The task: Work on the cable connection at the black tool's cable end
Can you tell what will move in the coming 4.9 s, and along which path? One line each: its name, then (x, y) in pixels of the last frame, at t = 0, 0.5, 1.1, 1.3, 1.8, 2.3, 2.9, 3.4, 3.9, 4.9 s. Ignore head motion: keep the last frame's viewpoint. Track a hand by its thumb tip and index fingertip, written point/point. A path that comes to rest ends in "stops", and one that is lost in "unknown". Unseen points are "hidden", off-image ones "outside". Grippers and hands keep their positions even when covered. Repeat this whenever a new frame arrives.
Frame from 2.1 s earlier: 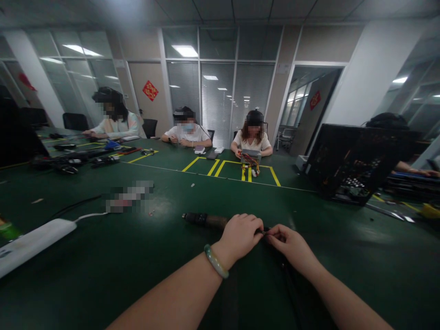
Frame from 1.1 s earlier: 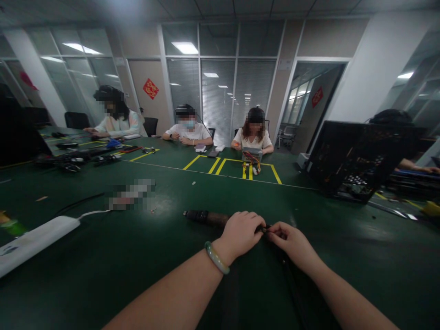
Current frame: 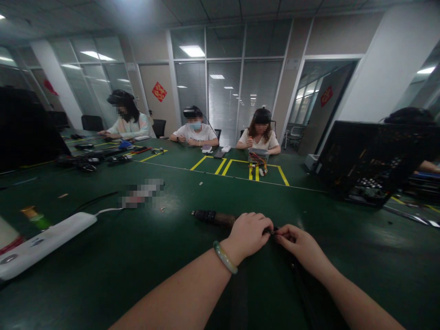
right hand: (277, 237)/(276, 236) (277, 237)/(276, 237) (278, 237)/(276, 236) (278, 237)/(276, 236) (278, 237)/(277, 237) (278, 237)/(276, 235) (278, 236)/(275, 237) (279, 235)/(276, 236) (279, 234)/(275, 235) (278, 237)/(273, 226)

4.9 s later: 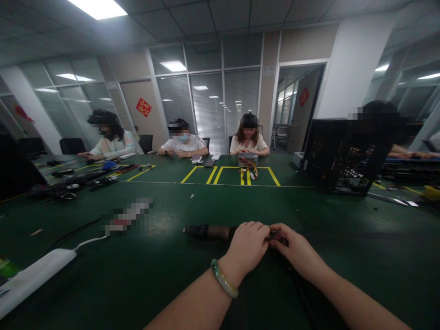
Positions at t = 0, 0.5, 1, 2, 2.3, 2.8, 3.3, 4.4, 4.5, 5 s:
right hand: (273, 241)/(267, 231) (273, 242)/(273, 242) stops

